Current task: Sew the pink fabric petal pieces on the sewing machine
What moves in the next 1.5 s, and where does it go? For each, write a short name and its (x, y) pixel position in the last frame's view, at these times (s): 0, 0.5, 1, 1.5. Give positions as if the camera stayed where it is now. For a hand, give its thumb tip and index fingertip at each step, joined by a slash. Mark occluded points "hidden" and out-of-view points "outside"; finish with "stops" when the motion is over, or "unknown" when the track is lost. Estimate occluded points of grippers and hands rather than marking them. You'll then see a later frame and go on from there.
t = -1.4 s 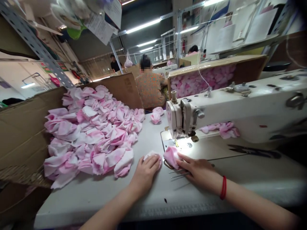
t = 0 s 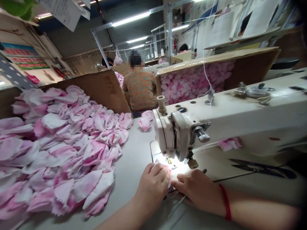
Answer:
metal tweezers: (177, 201) (179, 207) (181, 195) (187, 166)
right hand: (178, 193)/(176, 189) (179, 198)/(173, 189) (184, 198)/(179, 189) (188, 162)/(191, 165)

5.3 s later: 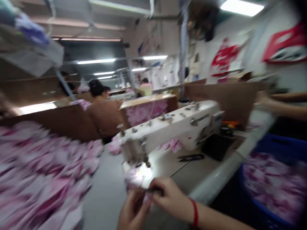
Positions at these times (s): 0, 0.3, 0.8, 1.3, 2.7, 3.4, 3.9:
pink fabric petal piece: (134, 176) (134, 176) (134, 176) (136, 180) (139, 190) stops
metal tweezers: (153, 190) (151, 191) (155, 197) (157, 170) hidden (151, 175) (151, 175)
right hand: (146, 198)/(145, 199) (153, 195)/(150, 195) (155, 199)/(155, 205) (159, 168)/(162, 173) unknown

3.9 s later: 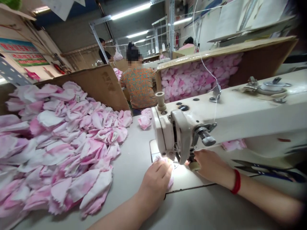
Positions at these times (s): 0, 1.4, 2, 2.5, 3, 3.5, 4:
pink fabric petal piece: (170, 175) (170, 173) (170, 172) (169, 165) (169, 171) (169, 174) (169, 174)
left hand: (169, 176)/(176, 168) (170, 170)/(175, 167) (171, 170)/(174, 166) (168, 170)/(171, 167) (163, 170)/(171, 168) (167, 170)/(173, 167) (166, 164)/(174, 166)
right hand: (189, 160)/(192, 166) (189, 159)/(192, 163) (191, 161)/(192, 164) (189, 159)/(191, 162) (189, 162)/(192, 166) (188, 167)/(191, 172) (189, 163)/(193, 168)

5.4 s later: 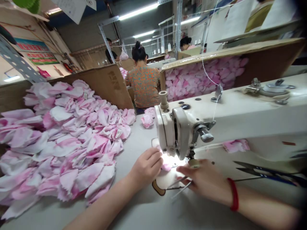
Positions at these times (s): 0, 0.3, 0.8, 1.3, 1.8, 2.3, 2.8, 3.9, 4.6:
metal tweezers: (181, 186) (174, 187) (166, 188) (177, 197) (175, 194) (176, 192) (186, 163) (193, 156) (202, 146)
left hand: (161, 161)/(163, 166) (160, 166)/(165, 166) (162, 164)/(164, 168) (173, 172)/(173, 169) (170, 167)/(174, 164) (170, 165)/(174, 165) (168, 165)/(173, 163) (169, 166)/(173, 163) (167, 167)/(173, 164)
right hand: (182, 174)/(181, 172) (174, 171)/(170, 171) (175, 177)/(167, 173) (180, 192)/(174, 187) (177, 191)/(168, 176) (181, 191)/(173, 177) (187, 159)/(193, 164) (193, 149)/(199, 159) (202, 141)/(200, 138)

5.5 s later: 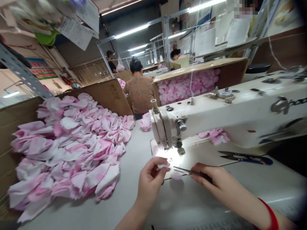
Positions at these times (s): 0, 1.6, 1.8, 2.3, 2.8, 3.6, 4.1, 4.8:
pink fabric petal piece: (162, 154) (162, 154) (164, 161) (164, 158) (166, 159) stops
metal tweezers: (190, 172) (192, 164) (189, 151) (188, 147) (180, 155) (182, 154) (182, 153) (185, 153)
small pale pink fabric scrap: (177, 175) (174, 163) (175, 161) (174, 161) hidden hidden hidden hidden
left hand: (167, 166)/(165, 163) (166, 172)/(167, 166) (163, 162)/(166, 162) (161, 161)/(165, 162) (161, 159)/(163, 159) (164, 157)/(169, 157) (165, 157)/(170, 157) (167, 156)/(168, 161)
right hand: (193, 174)/(190, 174) (191, 166)/(191, 169) (188, 150)/(191, 156) (186, 151)/(190, 155) (180, 157)/(184, 160) (183, 155)/(186, 158) (182, 152)/(186, 158) (183, 152)/(187, 157)

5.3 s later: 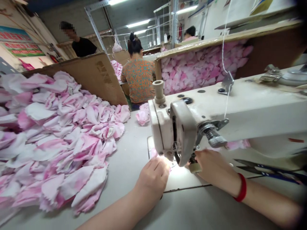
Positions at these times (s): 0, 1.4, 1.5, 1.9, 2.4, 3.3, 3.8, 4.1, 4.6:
pink fabric petal piece: (166, 162) (156, 154) (157, 154) (161, 160) (163, 170) (166, 169) (162, 163) (160, 159) (162, 164)
metal tweezers: (190, 162) (189, 160) (188, 160) (186, 161) (172, 180) (171, 189) (175, 198) (174, 192) (173, 182)
left hand: (169, 170)/(171, 167) (164, 167)/(167, 166) (163, 166)/(166, 166) (154, 161)/(158, 163) (159, 165)/(163, 165) (166, 170)/(170, 167) (167, 175)/(173, 170) (169, 172)/(170, 169) (159, 166)/(160, 168)
right hand: (188, 159)/(193, 166) (189, 156)/(194, 163) (189, 157)/(193, 163) (189, 162)/(192, 164) (176, 179)/(179, 183) (177, 181)/(173, 180) (177, 186)/(168, 179) (179, 182)/(170, 174) (181, 176)/(169, 168)

